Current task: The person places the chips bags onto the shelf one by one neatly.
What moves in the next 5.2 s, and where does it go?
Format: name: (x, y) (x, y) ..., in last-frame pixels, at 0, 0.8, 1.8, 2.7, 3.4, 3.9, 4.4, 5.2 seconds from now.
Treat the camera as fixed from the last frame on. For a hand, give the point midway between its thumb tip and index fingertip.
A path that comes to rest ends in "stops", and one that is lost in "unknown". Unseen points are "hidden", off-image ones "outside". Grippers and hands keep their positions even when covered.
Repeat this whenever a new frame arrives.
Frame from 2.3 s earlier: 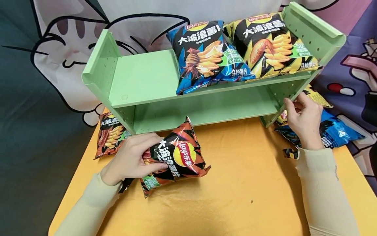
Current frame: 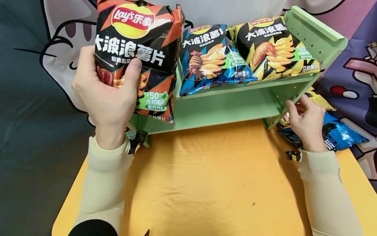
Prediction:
red and black Lay's chips bag: (138, 62) (139, 58) (146, 69) stops
left hand: (123, 53) (128, 41) (137, 46) (136, 42) (104, 72) (86, 99) (105, 117) (111, 120)

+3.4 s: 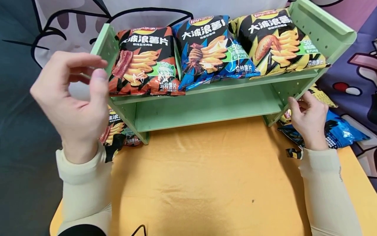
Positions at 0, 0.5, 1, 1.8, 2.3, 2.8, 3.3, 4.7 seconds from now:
red and black Lay's chips bag: (117, 131) (117, 131) (117, 131) (119, 132) (119, 132) (117, 134) (111, 135) (90, 142)
left hand: (97, 63) (79, 94) (100, 113) (107, 117) (106, 123) (101, 127) (99, 133) (80, 151)

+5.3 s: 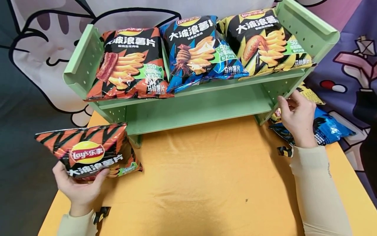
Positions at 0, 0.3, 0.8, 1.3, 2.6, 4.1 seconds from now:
red and black Lay's chips bag: (94, 153) (108, 156) (137, 154) (157, 144) (160, 117) (170, 117)
left hand: (88, 161) (100, 160) (127, 159) (145, 144) (148, 102) (181, 118)

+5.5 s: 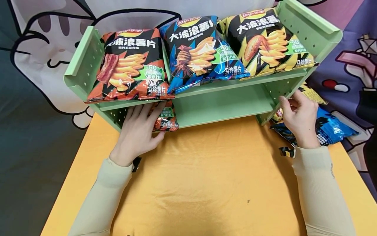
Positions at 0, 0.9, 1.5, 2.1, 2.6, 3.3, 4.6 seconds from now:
red and black Lay's chips bag: (161, 116) (151, 116) stops
blue and black Lay's chips bag: (323, 128) (323, 128) (323, 128) (323, 128) (323, 128) (305, 131) (287, 150)
left hand: (163, 116) (133, 127) (99, 109) (110, 107) stops
right hand: (283, 93) (283, 93) (283, 93) (282, 95) (314, 124) (319, 138) (310, 152)

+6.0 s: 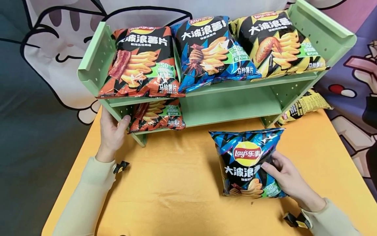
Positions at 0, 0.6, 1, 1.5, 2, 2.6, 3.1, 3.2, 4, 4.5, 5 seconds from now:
blue and black Lay's chips bag: (249, 164) (233, 160) (233, 159) (232, 159) (233, 160) (237, 164) (240, 161) (239, 159) (229, 120) (218, 113) (208, 108)
right hand: (262, 162) (242, 154) (246, 152) (246, 154) (247, 156) (250, 160) (254, 159) (254, 156) (242, 118) (230, 96) (219, 88)

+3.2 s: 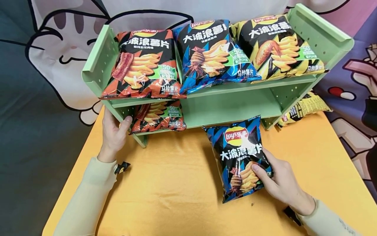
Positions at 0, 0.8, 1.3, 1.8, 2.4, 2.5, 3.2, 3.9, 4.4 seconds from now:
blue and black Lay's chips bag: (240, 159) (230, 121) (218, 114) (209, 109) (207, 109) (207, 109) (209, 109) stops
right hand: (254, 157) (242, 119) (231, 97) (219, 90) (216, 88) (216, 88) (221, 88) (248, 110) (279, 124)

